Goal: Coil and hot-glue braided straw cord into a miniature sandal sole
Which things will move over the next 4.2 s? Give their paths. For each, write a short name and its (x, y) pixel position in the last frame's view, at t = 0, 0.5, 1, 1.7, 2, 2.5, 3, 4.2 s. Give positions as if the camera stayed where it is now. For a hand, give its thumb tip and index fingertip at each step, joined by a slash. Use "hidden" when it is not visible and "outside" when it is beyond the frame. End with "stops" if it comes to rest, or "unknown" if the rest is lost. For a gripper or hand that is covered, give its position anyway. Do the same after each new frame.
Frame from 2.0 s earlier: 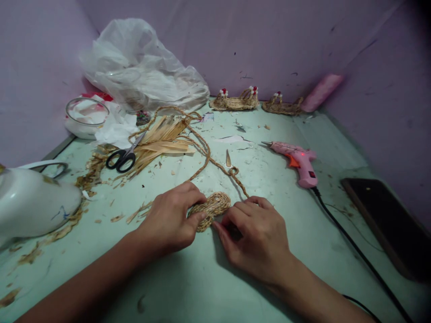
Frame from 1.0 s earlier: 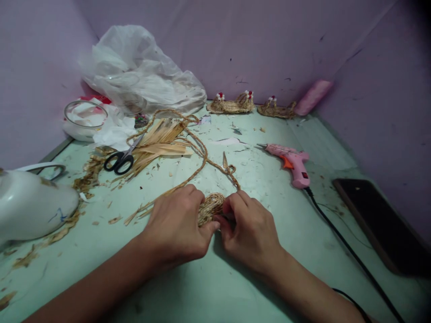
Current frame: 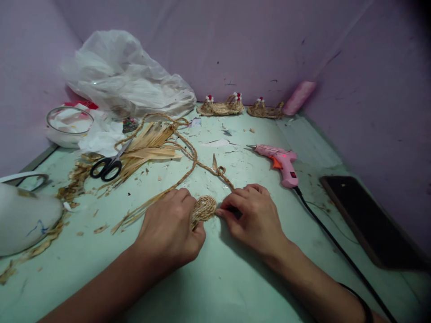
coiled braided straw sole: (201, 212) (199, 214) (200, 215) (188, 221) (194, 211) (185, 218) (185, 217) (200, 210)
loose braided straw cord with frayed end: (195, 156) (195, 156) (195, 156) (195, 156) (195, 156) (195, 156) (190, 155) (217, 117)
left hand: (197, 219)/(194, 214) (193, 221)/(197, 209) (197, 223)/(200, 212) (188, 225)/(191, 221) (188, 227)/(189, 229) (170, 194)/(166, 194) (111, 13)/(133, 75) (197, 213)/(197, 213)
right hand: (219, 209)/(223, 212) (219, 211)/(223, 211) (228, 211)/(223, 206) (198, 226)/(192, 224) (198, 223)/(191, 230) (203, 223)/(189, 228) (203, 225)/(188, 231) (249, 176)/(243, 176)

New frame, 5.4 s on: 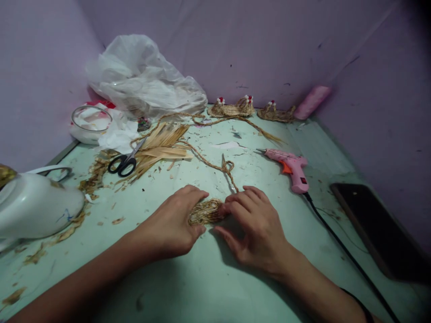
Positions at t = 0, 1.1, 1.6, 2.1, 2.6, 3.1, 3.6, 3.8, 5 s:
coiled braided straw sole: (206, 213) (207, 209) (203, 214) (205, 213) (203, 213) (210, 210) (202, 199) (199, 193) (200, 196)
pink hot glue gun: (289, 165) (289, 165) (289, 165) (289, 165) (289, 165) (289, 165) (289, 164) (287, 166) (278, 208)
left hand: (202, 224)/(210, 201) (196, 209)/(198, 211) (196, 211)/(198, 216) (192, 213)/(198, 219) (199, 219)/(198, 217) (200, 219)/(202, 210) (192, 205)/(198, 191) (193, 198)/(198, 183) (192, 200)/(200, 187)
right hand: (219, 225)/(221, 217) (209, 221)/(205, 225) (209, 222)/(203, 222) (210, 221)/(208, 229) (213, 223)/(213, 218) (252, 193)/(245, 193) (291, 166)/(298, 175) (288, 180)/(289, 178) (276, 231)/(268, 223)

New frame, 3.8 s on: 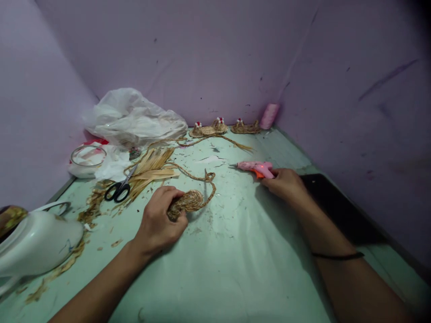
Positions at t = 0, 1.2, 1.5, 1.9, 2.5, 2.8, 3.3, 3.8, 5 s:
coiled braided straw sole: (186, 204) (187, 207) (188, 206) (188, 206) (191, 209) (192, 210) (195, 212) (198, 215) (197, 224)
pink hot glue gun: (258, 170) (249, 204) (248, 204) (248, 202) (248, 200) (248, 199) (247, 201) (244, 200) (258, 174)
left hand: (181, 210)/(184, 196) (182, 212)/(187, 199) (182, 213)/(187, 200) (182, 212)/(187, 200) (184, 213)/(189, 199) (184, 215)/(190, 200) (184, 216)/(194, 203) (185, 218)/(198, 206) (187, 228)/(197, 218)
right hand: (260, 181)/(261, 179) (249, 223)/(246, 219) (248, 224)/(247, 221) (249, 222)/(250, 221) (248, 220)/(250, 218) (249, 218)/(250, 218) (250, 219)/(256, 224) (248, 218)/(250, 221) (221, 228)/(224, 229)

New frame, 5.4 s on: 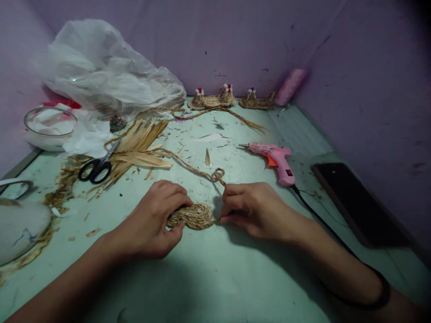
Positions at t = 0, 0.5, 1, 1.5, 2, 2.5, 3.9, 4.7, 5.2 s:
coiled braided straw sole: (191, 216) (192, 216) (193, 217) (195, 219) (196, 220) (196, 220) (199, 220) (191, 223) (192, 211)
left hand: (179, 220)/(192, 208) (177, 221)/(192, 211) (179, 220)/(194, 209) (181, 219)/(198, 212) (181, 219)/(199, 213) (181, 220)/(200, 213) (191, 229)/(198, 215) (171, 232)/(175, 210) (183, 223)/(180, 208)
right hand: (225, 217)/(225, 223) (221, 202)/(216, 206) (214, 200)/(210, 197) (222, 205)/(212, 208) (212, 204)/(212, 205) (214, 205)/(210, 206) (216, 224)/(210, 228) (210, 223)/(214, 207) (224, 203)/(229, 174)

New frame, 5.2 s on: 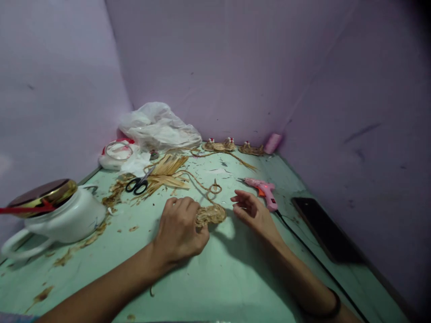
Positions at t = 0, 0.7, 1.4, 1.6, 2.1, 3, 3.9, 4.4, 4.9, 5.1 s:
coiled braided straw sole: (209, 215) (218, 200) (194, 199) (194, 198) (196, 197) (196, 194) (199, 195) (200, 196) (202, 197) (203, 198)
pink hot glue gun: (263, 190) (263, 190) (263, 189) (263, 189) (268, 193) (244, 203) (244, 201) (247, 199) (250, 197) (251, 196)
left hand: (203, 222)/(201, 213) (217, 209)/(211, 199) (198, 203)/(197, 199) (198, 202)/(196, 198) (197, 202)/(197, 197) (198, 200)/(198, 194) (202, 201)/(200, 196) (205, 202)/(201, 197) stops
right hand: (231, 209)/(234, 195) (223, 209)/(224, 201) (268, 191)/(274, 203) (262, 196)/(269, 206) (262, 206)/(261, 202) (243, 217)/(243, 219) (242, 216)/(244, 218) (244, 215)/(244, 215) (244, 212)/(243, 211) (245, 212)/(245, 211)

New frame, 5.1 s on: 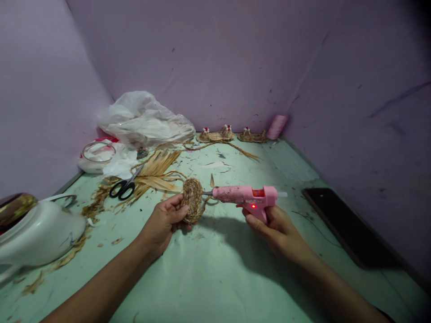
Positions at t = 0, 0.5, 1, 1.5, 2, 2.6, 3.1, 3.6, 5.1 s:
coiled braided straw sole: (193, 201) (194, 204) (193, 207) (186, 228) (187, 224) (196, 222) (192, 224) (192, 224) (196, 223)
pink hot glue gun: (250, 198) (253, 196) (265, 174) (268, 181) stops
left hand: (196, 208)/(195, 201) (197, 210)/(198, 206) (193, 213)/(188, 203) (184, 229)/(182, 229) (181, 228)/(181, 223) (188, 223)/(190, 223) (206, 177)/(198, 173) (164, 154)/(164, 157) (190, 237)/(192, 223)
right hand: (244, 216)/(245, 214) (246, 213)/(247, 212) (259, 183)/(263, 190) (200, 186)/(208, 194) (198, 140)/(199, 146) (258, 179)/(262, 181) (223, 224)/(217, 226) (224, 222)/(222, 227) (208, 229)/(212, 233)

